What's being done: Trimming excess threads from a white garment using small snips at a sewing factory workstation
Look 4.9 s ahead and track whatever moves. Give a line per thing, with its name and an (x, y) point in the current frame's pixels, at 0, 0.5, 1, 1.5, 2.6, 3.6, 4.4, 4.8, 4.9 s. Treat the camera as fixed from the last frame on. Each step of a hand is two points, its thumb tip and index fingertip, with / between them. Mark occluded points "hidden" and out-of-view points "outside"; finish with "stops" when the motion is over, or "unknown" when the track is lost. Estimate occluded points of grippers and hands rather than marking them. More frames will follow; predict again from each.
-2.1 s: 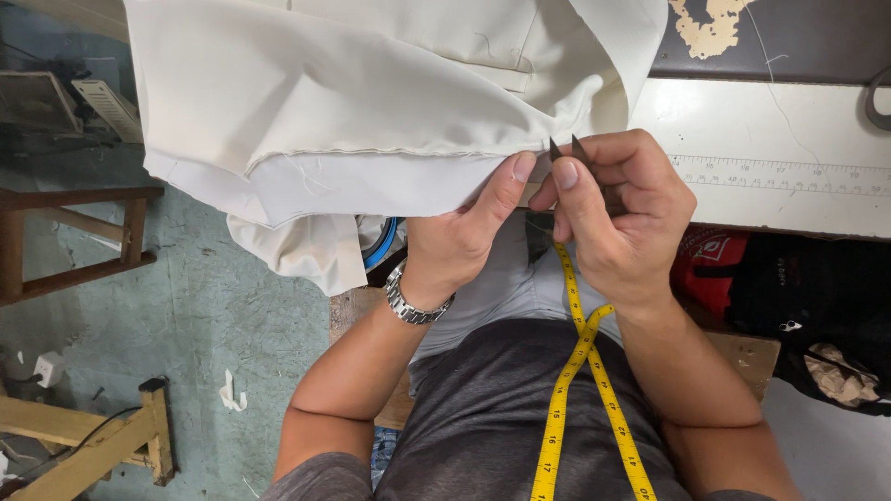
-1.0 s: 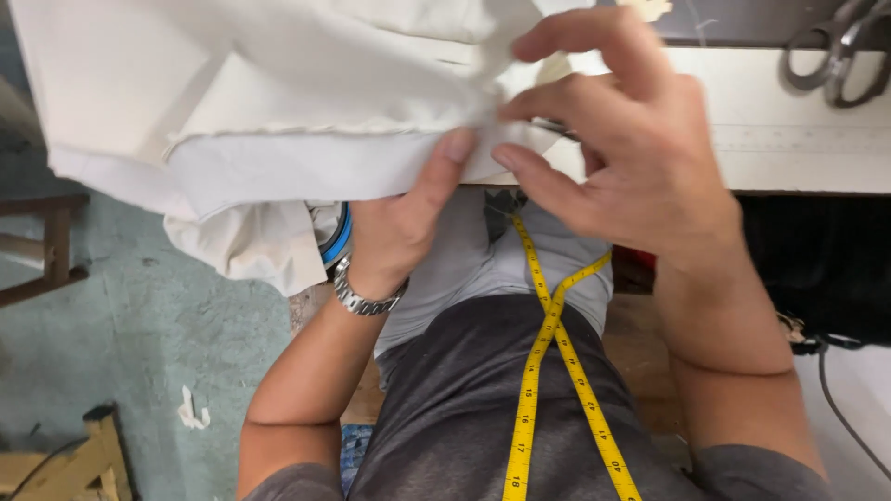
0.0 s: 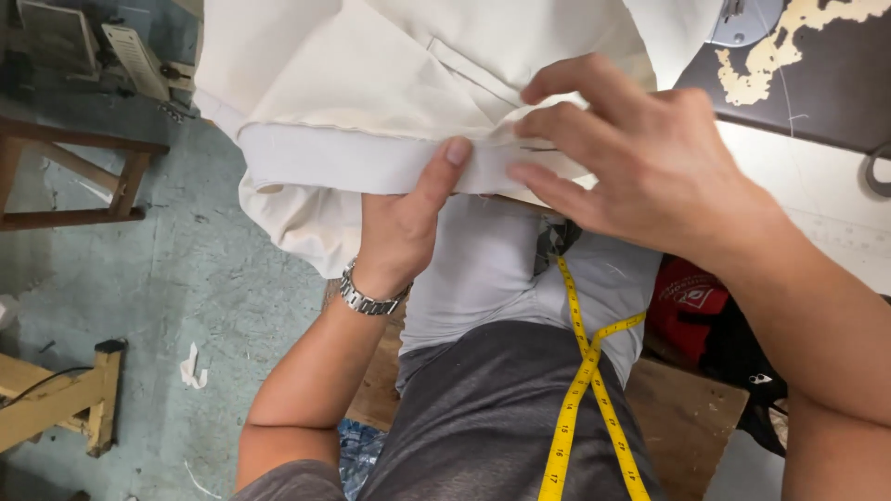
white garment with waistband: (411, 84) (414, 62) (532, 23) (496, 38) (520, 51) (516, 25) (501, 26) (477, 8) (457, 2)
small black thread snips: (543, 146) (667, 121) (721, 60) (642, 144) (585, 203) (595, 198) (594, 189) (678, 99) (759, 135)
left hand: (458, 140)/(456, 101) (425, 127)/(424, 110) (508, 100)/(495, 69) (534, 126)/(457, 131) (553, 145)/(459, 128) (537, 144)/(447, 127) (556, 144)/(470, 143) (482, 114)/(390, 102) (457, 88)/(356, 76)
right hand: (514, 157)/(531, 122) (604, 121)/(605, 98) (699, 43)/(689, 36) (617, 133)/(594, 143) (553, 188)/(555, 184) (559, 181)/(557, 176) (582, 159)/(583, 162) (654, 123)/(643, 108) (682, 90)/(688, 84)

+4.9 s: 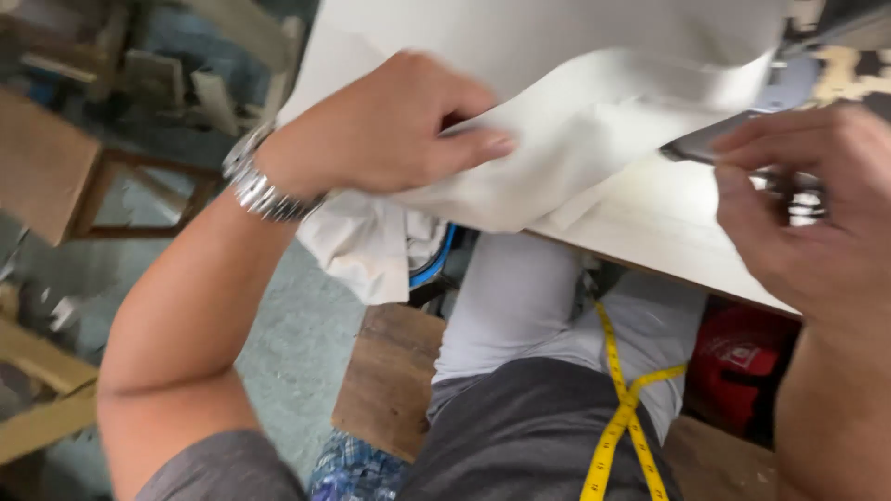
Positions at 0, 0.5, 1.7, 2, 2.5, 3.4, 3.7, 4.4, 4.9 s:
white garment with waistband: (522, 77) (528, 72) (576, 12) (571, 21) (561, 47) (559, 70) (558, 74) (541, 81) (511, 88)
small black thread snips: (794, 195) hidden (666, 197) (685, 179) (743, 142) (649, 181) (660, 182) (708, 176) (657, 189)
left hand: (516, 143)/(433, 131) (480, 66)/(496, 54) (581, 119)/(586, 78) (604, 144)/(598, 115) (596, 144)/(599, 122) (598, 153)/(602, 141) (600, 152)/(608, 151) (599, 151)/(604, 127) (554, 159)/(558, 119)
right hand: (719, 152)/(725, 147) (674, 88)/(689, 103) (633, 161)/(673, 165) (635, 159)/(649, 111) (697, 134)/(685, 130) (630, 174)/(625, 178) (641, 170)/(638, 179) (708, 150)/(699, 141) (613, 158)/(627, 155)

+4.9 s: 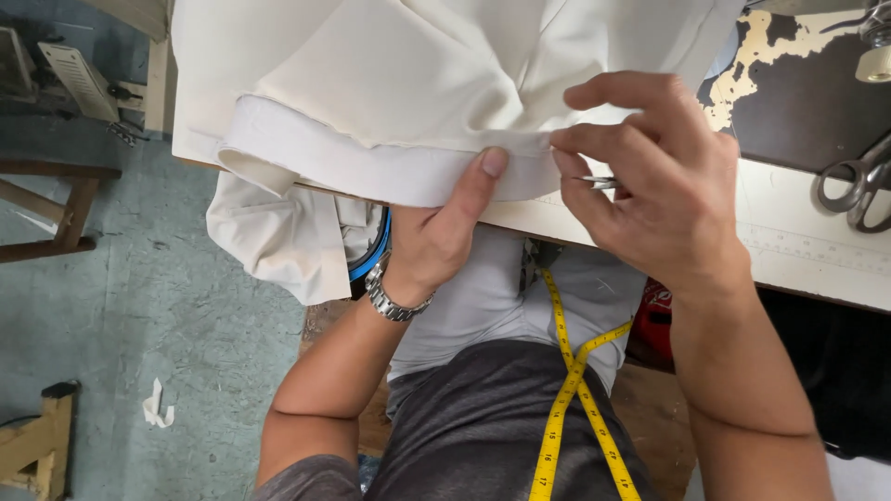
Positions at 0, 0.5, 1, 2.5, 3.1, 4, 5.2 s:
white garment with waistband: (439, 77) (457, 60) (450, 57) (476, 40) (473, 39) (468, 52) (470, 61)
small black thread snips: (601, 182) (654, 189) (590, 154) (625, 136) (616, 138) (621, 133) (645, 124)
left hand: (494, 157)/(493, 109) (402, 126)/(401, 112) (578, 438)/(601, 413) (484, 289)/(519, 282) (619, 433)/(679, 404) (456, 292)/(408, 241) (525, 341)/(558, 323)
right hand: (555, 150)/(569, 148) (590, 182)/(610, 146) (579, 132)/(581, 127) (598, 131)/(609, 122) (596, 134)/(605, 126) (593, 129)/(597, 109) (615, 105)/(630, 100)

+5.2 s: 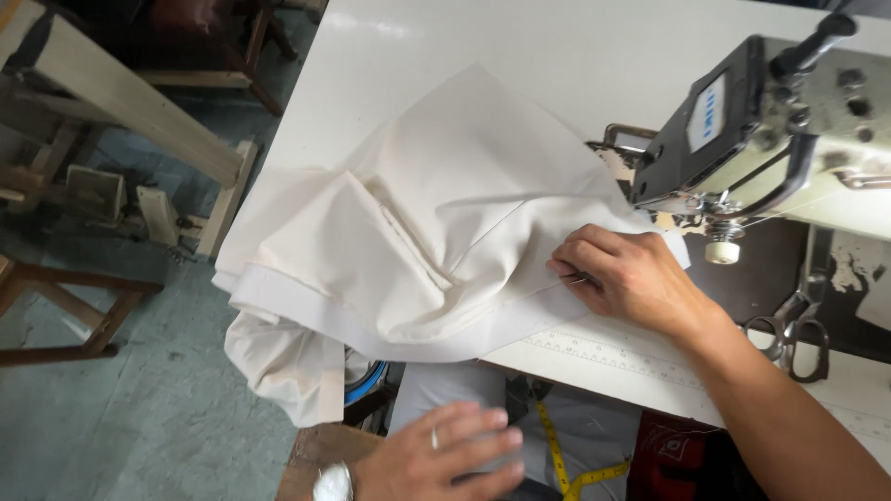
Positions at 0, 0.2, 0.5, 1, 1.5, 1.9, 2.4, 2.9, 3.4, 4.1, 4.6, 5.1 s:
white garment with waistband: (445, 230) (448, 227) (441, 208) (419, 188) (417, 208) (422, 214) (453, 223) (416, 230) (414, 227) (417, 227) (415, 225) (413, 215)
small black thread snips: (581, 280) (571, 291) (573, 300) (565, 283) (517, 305) (529, 320) (498, 322) (502, 309) (471, 336) (467, 339) (467, 337) (496, 329)
left hand: (487, 470)/(516, 453) (459, 354)/(473, 330) (414, 322)/(423, 313) (447, 258)/(436, 260) (457, 258)/(389, 262) (461, 258)/(422, 277) (472, 262)/(450, 279) (442, 296)/(388, 291) (437, 289)/(376, 285) (439, 286)/(382, 285) stops
right hand: (556, 265)/(567, 262) (549, 274)/(565, 273) (548, 291)/(554, 284) (540, 281)/(534, 273) (481, 297)/(492, 293) (506, 311)/(507, 310) (472, 310)/(475, 316) (477, 300)/(475, 297) (446, 327)/(451, 332) (440, 331)/(443, 332) (441, 329)/(443, 330) (453, 316)/(465, 303)

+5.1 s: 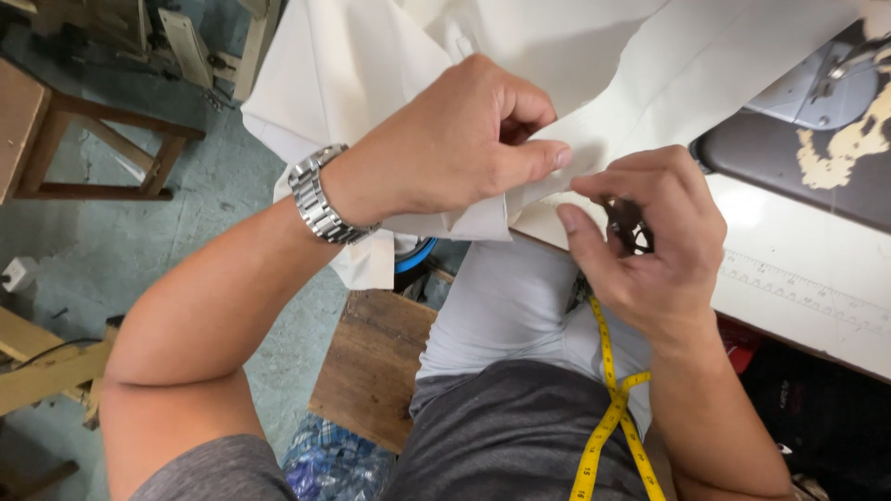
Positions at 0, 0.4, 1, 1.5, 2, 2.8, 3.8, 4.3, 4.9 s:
white garment with waistband: (543, 49) (535, 18) (539, 30) (546, 58) (540, 99) outside (627, 83) (607, 114) (598, 157)
small black thread snips: (626, 225) (642, 213) (658, 219) (694, 226) (672, 270) hidden (662, 217) (638, 254) (613, 266)
left hand: (561, 155)/(486, 147) (553, 136)/(502, 167) (582, 146)/(545, 181) (575, 227)/(566, 213) (577, 214)/(543, 226) outside (590, 218)/(586, 176) (578, 219)/(554, 164) (553, 239)/(544, 217)
right hand: (568, 202)/(588, 186) (595, 187)/(599, 180) (602, 194)/(601, 184) (637, 203)/(639, 209) (614, 245)/(625, 248) outside (646, 217)/(645, 219) (613, 238)/(600, 242) (589, 258)/(579, 251)

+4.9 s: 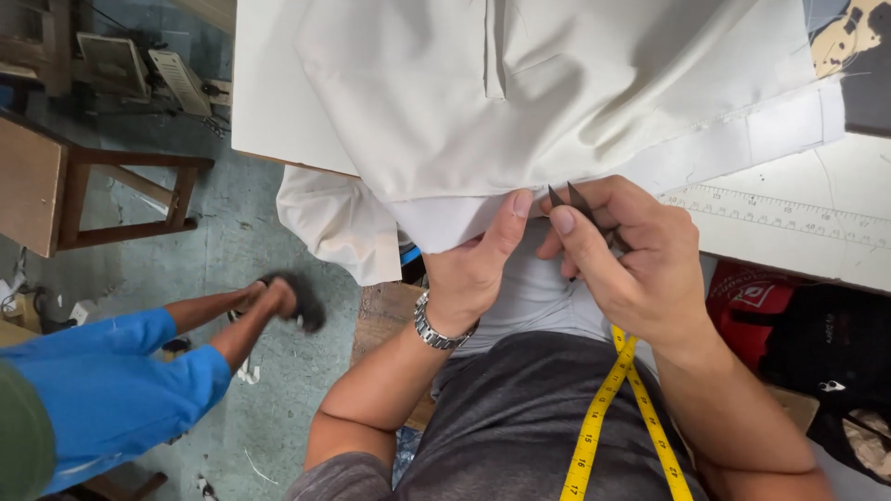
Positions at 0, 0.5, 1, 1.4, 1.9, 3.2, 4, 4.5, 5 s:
white garment with waistband: (557, 104) (554, 112) (555, 99) (548, 111) (545, 124) (540, 136) (534, 131) (533, 127) (496, 50)
small black thread snips: (588, 217) (585, 219) (597, 223) (588, 220) (599, 232) (585, 240) (584, 219) (626, 247) (657, 184)
left hand: (524, 200)/(513, 178) (532, 201)/(529, 200) (525, 203)/(509, 177) (535, 207)/(530, 186) (545, 226)/(551, 218) (539, 237)/(546, 248) (537, 233)/(547, 195) (521, 209)/(538, 185) (506, 306)/(507, 263)
right hand: (560, 213)/(552, 208) (556, 215)/(551, 215) (569, 214)/(565, 211) (562, 214)/(561, 216) (568, 221)/(568, 223) (553, 231)/(555, 235) (547, 209)/(555, 196) (565, 251)/(574, 237) (621, 155)/(626, 161)

